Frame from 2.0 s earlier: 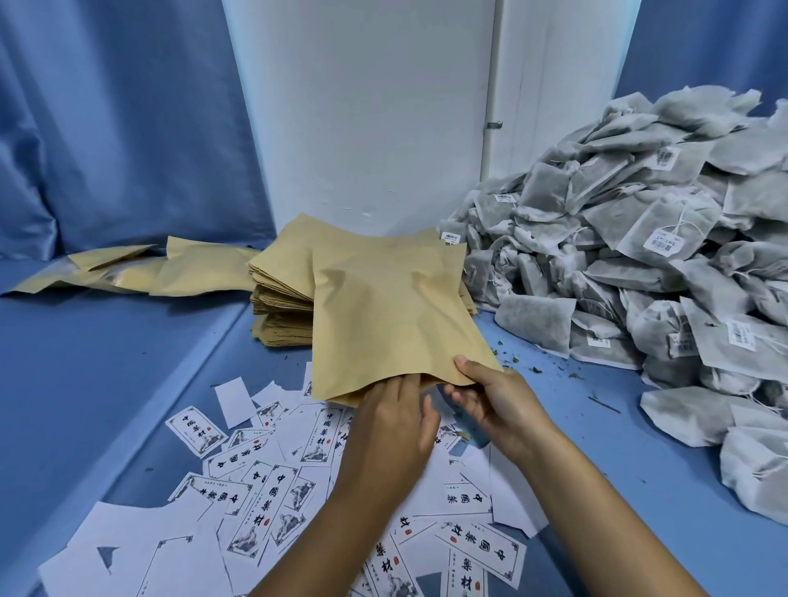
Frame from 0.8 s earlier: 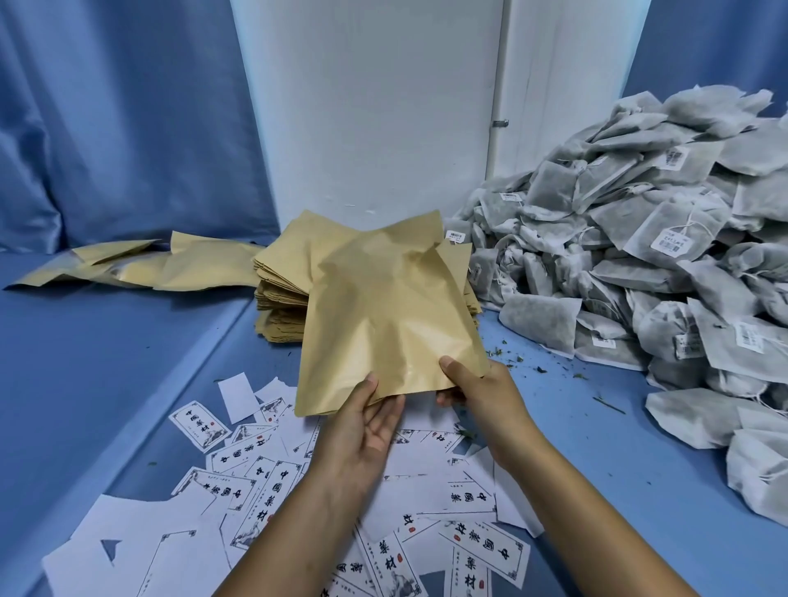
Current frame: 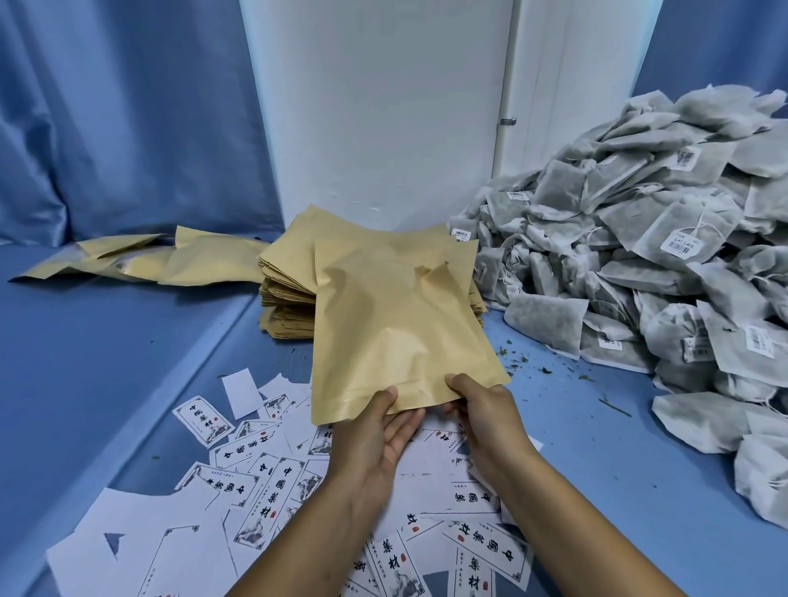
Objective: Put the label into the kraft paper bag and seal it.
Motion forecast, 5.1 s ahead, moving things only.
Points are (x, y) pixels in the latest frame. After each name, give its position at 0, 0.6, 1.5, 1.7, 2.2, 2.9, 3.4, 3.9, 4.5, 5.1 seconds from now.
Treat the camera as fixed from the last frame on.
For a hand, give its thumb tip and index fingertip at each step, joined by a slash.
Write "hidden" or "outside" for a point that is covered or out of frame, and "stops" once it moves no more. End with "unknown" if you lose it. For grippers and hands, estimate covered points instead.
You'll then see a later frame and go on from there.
kraft paper bag: (396, 330) (403, 333) (421, 320) (422, 323) (418, 320) (421, 320) (426, 316) (428, 313) (423, 315) (412, 316)
left hand: (397, 388)/(393, 387) (394, 385)/(388, 384) (405, 380)/(426, 400) (406, 381)/(436, 418) (402, 376)/(427, 413) (400, 379)/(407, 393) (425, 389)/(418, 360) (424, 382)/(411, 362) (422, 368)/(409, 358) (403, 356)/(402, 368)
right hand: (446, 376)/(445, 394) (437, 380)/(436, 377) (411, 383)/(411, 393) (414, 387)/(418, 398) (436, 373)/(442, 367) (450, 365)/(453, 360) (486, 345)/(441, 353) (477, 353)/(448, 354) (429, 369)/(417, 375) (444, 358)/(440, 405)

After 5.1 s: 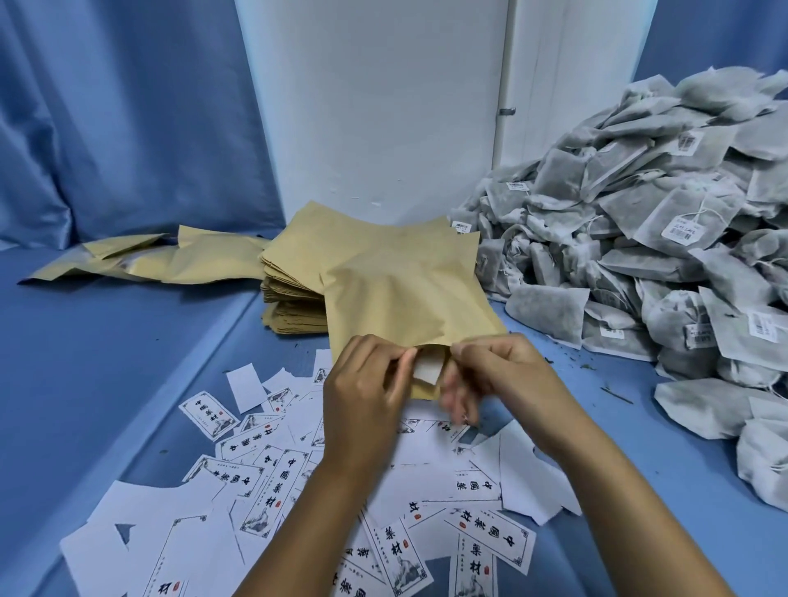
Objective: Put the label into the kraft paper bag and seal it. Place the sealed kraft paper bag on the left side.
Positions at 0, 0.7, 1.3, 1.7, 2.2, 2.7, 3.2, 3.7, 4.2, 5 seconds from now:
kraft paper bag: (410, 308) (432, 318) (420, 316) (413, 317) (438, 291) (426, 326) (420, 328) (426, 329) stops
left hand: (403, 348)/(401, 359) (409, 352)/(403, 375) (399, 359)/(407, 353) (448, 409)/(453, 404) (412, 363)/(417, 369) (407, 392)/(410, 379) (401, 388)/(405, 376) (409, 389)/(412, 378) (413, 389)/(417, 379) (428, 398)/(429, 420)
right hand: (443, 348)/(439, 395) (390, 374)/(378, 375) (463, 359)/(453, 349) (492, 356)/(476, 347) (524, 340)/(521, 326) (529, 348)/(534, 375) (501, 363)/(507, 371) (474, 372)/(476, 374) (460, 378)/(459, 378) (433, 401)/(438, 411)

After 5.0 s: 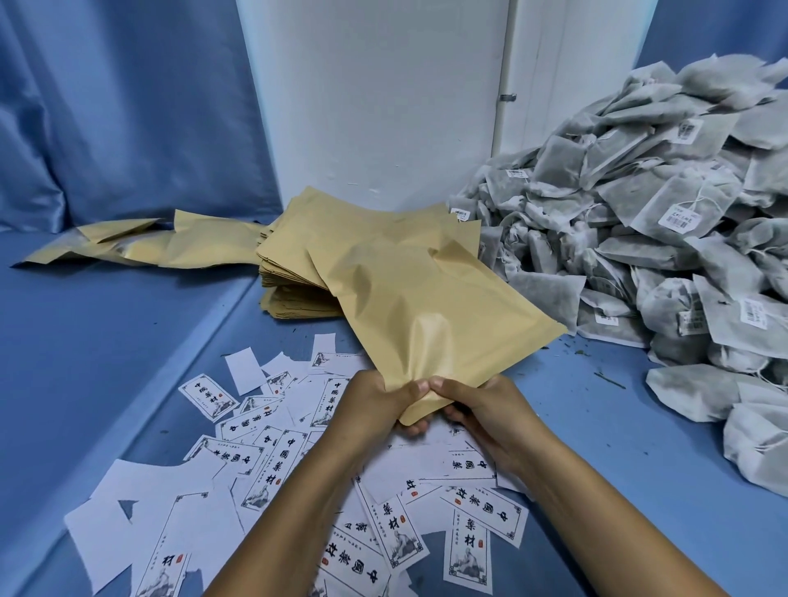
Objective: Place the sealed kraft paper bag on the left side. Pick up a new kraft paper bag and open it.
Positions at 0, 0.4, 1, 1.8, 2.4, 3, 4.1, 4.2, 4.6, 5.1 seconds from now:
kraft paper bag: (428, 314) (433, 311) (428, 285) (250, 245) (227, 233) stops
kraft paper bag: (355, 225) (355, 225) (355, 225) (355, 225) (382, 250) (376, 245) (422, 254) (430, 247) (401, 253) (385, 228)
left hand: (425, 381)/(426, 402) (416, 383)/(419, 392) (389, 363)/(386, 355) (137, 296)/(137, 282) (240, 299)/(228, 280) (302, 283)/(283, 258) (379, 318)/(402, 268) (363, 313)/(387, 263) (321, 281)/(344, 247) (397, 291)/(424, 257)
right hand: (431, 384)/(435, 393) (462, 355)/(460, 355) (521, 334)/(511, 347) (298, 282)/(286, 280) (331, 287)/(344, 286) (382, 296)/(385, 297) (541, 256)/(522, 260) (549, 257)/(530, 255) (512, 271)/(510, 271) (426, 244)/(417, 242)

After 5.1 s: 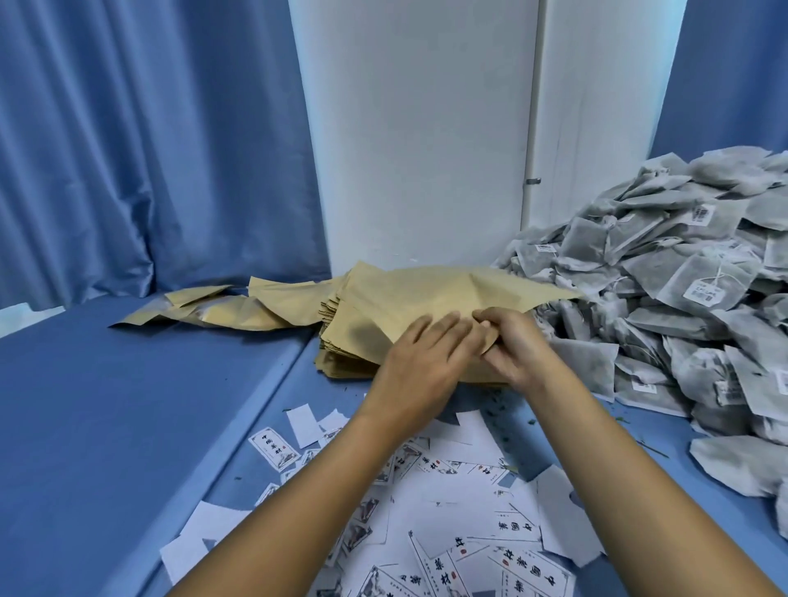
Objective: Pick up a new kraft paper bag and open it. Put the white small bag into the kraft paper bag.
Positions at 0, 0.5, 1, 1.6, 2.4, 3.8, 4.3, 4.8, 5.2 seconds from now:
kraft paper bag: (437, 308) (365, 328) (370, 468) (376, 510) (366, 513) (397, 413) (415, 438) stops
left hand: (445, 358)/(468, 329) (421, 346)/(430, 342) (509, 453)/(495, 425) (508, 467)/(482, 472) (496, 460)/(483, 469) (461, 414)/(453, 433) (495, 429)/(503, 424) (511, 444)/(507, 449) (513, 444)/(512, 448)
right hand: (468, 317)/(460, 315) (466, 351)/(442, 332) (499, 446)/(470, 433) (477, 364)/(480, 372) (514, 421)/(506, 432) (507, 425)/(504, 425) (510, 435)/(502, 444) (585, 388)/(616, 357) (602, 381)/(612, 371)

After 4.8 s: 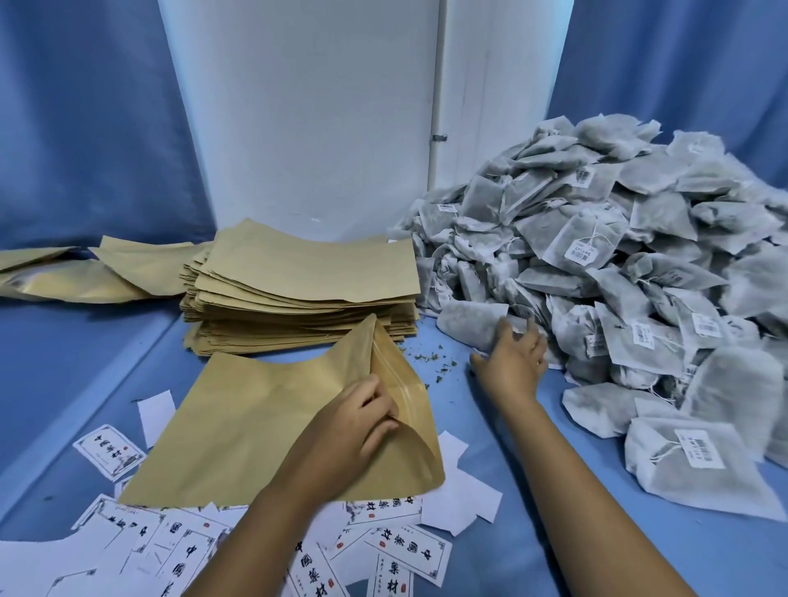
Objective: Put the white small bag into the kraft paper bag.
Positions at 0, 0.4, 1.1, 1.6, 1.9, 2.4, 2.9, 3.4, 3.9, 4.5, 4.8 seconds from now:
kraft paper bag: (289, 425) (282, 424) (284, 422) (287, 423) (288, 423) (287, 420) (248, 425) (242, 441) (231, 447) (228, 445) (235, 445)
bunch of small white sachets: (474, 322) (476, 322) (443, 348) (444, 341) (432, 347) (417, 344) (391, 381) hidden hidden hidden hidden
bunch of small white sachets: hidden hidden hidden (484, 342) (484, 342) (484, 342) (484, 342) (484, 342) (484, 342) (456, 336) (449, 335)
left hand: (397, 417)/(393, 422) (399, 416)/(398, 420) (395, 413)/(395, 415) (395, 409)/(393, 411) (397, 408)/(394, 411) (394, 404)/(394, 409) (360, 393)/(370, 396) (344, 387)/(355, 399) (346, 395)/(359, 406) stops
right hand: (477, 350)/(505, 318) (494, 341)/(503, 331) (451, 360)/(469, 346) (471, 351)/(464, 325) (427, 353)/(453, 346) (441, 367)/(433, 324) (386, 397)/(378, 370) (341, 418)/(322, 406) (445, 375)/(438, 342) (472, 327)/(475, 332) (446, 350)/(471, 335)

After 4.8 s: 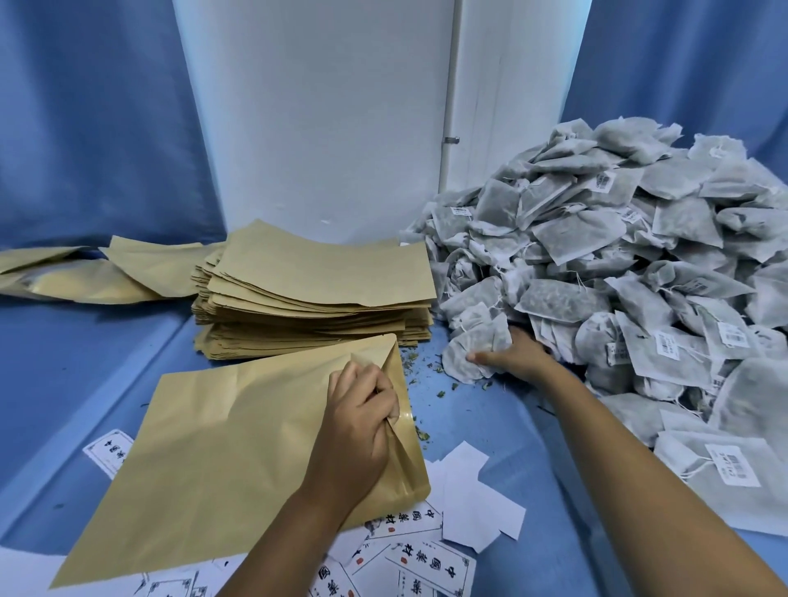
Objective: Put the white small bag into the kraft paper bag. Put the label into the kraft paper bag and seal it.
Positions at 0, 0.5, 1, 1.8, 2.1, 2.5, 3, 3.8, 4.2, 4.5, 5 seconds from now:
kraft paper bag: (252, 455) (258, 455) (258, 455) (240, 472) (241, 449) (170, 484) (263, 437) (263, 435) (269, 436) (267, 431) (275, 433)
bunch of small white sachets: (478, 345) (474, 353) (456, 405) hidden hidden hidden hidden hidden hidden hidden hidden
white paper label: hidden hidden hidden hidden hidden hidden (438, 474) (430, 411) hidden hidden hidden
left hand: (369, 402)/(383, 416) (376, 412)/(392, 424) (365, 404)/(380, 419) (391, 415)/(405, 439) (375, 402)/(387, 424) (311, 390)/(327, 398) (375, 400)/(384, 428) (370, 395)/(381, 421) (386, 411)/(394, 436) (373, 395)/(384, 425) (384, 402)/(393, 431)
right hand: (462, 356)/(486, 341) (464, 367)/(479, 343) (446, 387)/(430, 374) (429, 404)/(393, 410) (363, 398)/(356, 399) (415, 438)/(408, 425) (431, 466)/(427, 459) (432, 376)/(446, 371) (380, 428)/(372, 439) (389, 412)/(396, 421) (375, 418)/(362, 445)

